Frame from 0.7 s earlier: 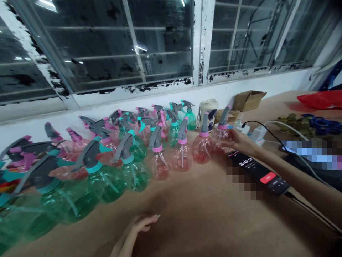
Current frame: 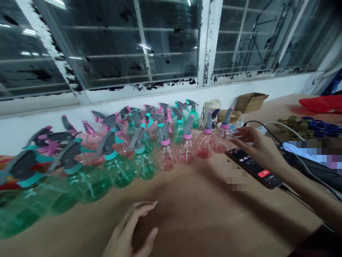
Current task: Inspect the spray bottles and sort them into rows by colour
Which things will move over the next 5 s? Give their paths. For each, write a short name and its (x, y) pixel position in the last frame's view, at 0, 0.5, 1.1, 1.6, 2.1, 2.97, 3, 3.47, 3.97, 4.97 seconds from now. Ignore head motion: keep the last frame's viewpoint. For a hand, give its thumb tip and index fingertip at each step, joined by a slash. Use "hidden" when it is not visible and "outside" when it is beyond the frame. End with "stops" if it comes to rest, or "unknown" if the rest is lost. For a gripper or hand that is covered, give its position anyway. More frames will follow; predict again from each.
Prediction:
green spray bottle: outside outside outside outside outside outside outside outside outside (109, 223)
right hand: (228, 140)/(231, 133) (49, 243)/(63, 243) (74, 218)/(71, 226) (83, 210)/(83, 218) (82, 215)/(81, 223) outside outside outside (135, 254)/(123, 241) (159, 215)/(154, 204)

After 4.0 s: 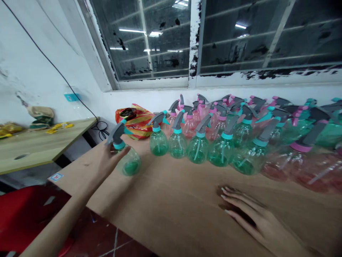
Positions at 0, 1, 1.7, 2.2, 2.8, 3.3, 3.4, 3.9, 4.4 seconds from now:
green spray bottle: (125, 153) (251, 179) (247, 176) (253, 175) stops
left hand: (131, 147)/(125, 149) (270, 175)/(254, 143) (256, 164)/(262, 159) (266, 162)/(268, 164) (259, 164)/(263, 160) (267, 165)/(272, 155) (268, 165)/(273, 155) (268, 161)/(266, 163) (267, 164)/(271, 152)
right hand: (232, 213)/(221, 196) (266, 203)/(255, 190) (260, 201)/(250, 187) stops

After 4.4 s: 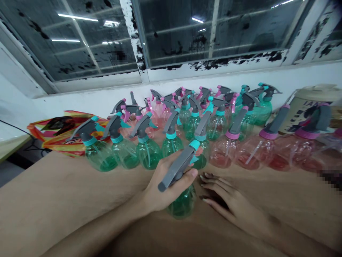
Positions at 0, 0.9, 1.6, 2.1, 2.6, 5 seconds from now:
left hand: (195, 171)/(201, 154) (197, 172)/(202, 159) (194, 168)/(197, 157) (193, 170)/(197, 154) (195, 169)/(197, 164) (194, 173)/(195, 156)

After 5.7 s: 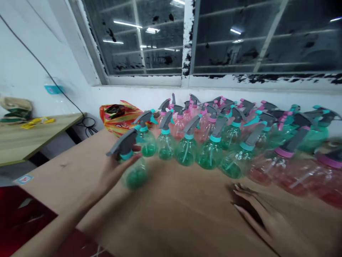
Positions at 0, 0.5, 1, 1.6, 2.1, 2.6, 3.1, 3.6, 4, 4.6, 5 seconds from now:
green spray bottle: (131, 163) (123, 138) (126, 135) (124, 131) stops
green spray bottle: (145, 137) (145, 137) (145, 137) (147, 137) (141, 153) (202, 182) (203, 185) (207, 189) (211, 193) stops
left hand: (141, 153)/(138, 148) (128, 129)/(124, 126) (128, 130)/(118, 120) (153, 140)/(152, 130) (147, 154)/(147, 144) (213, 192)/(223, 175) unknown
right hand: (241, 212)/(236, 192) (244, 216)/(240, 191) (242, 214)/(240, 191) (239, 208)/(236, 192) (238, 207)/(235, 192) (256, 220)/(247, 198) (254, 216)/(245, 197) (244, 213)/(237, 192) stops

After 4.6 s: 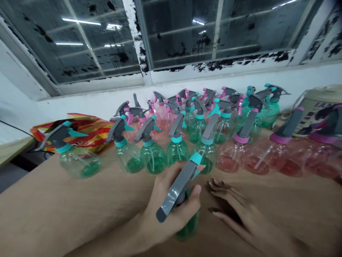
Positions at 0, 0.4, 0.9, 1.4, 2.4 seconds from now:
green spray bottle: (183, 207) (183, 204) (185, 204) (184, 203) (185, 200)
left hand: (196, 188)/(202, 175) (193, 191)/(198, 181) (193, 197)/(204, 166) (197, 189)/(202, 179) (192, 192)/(200, 175)
right hand: (220, 215)/(211, 190) (220, 214)/(210, 193) (221, 213)/(211, 192) (221, 214)/(211, 191) (223, 215)/(211, 197)

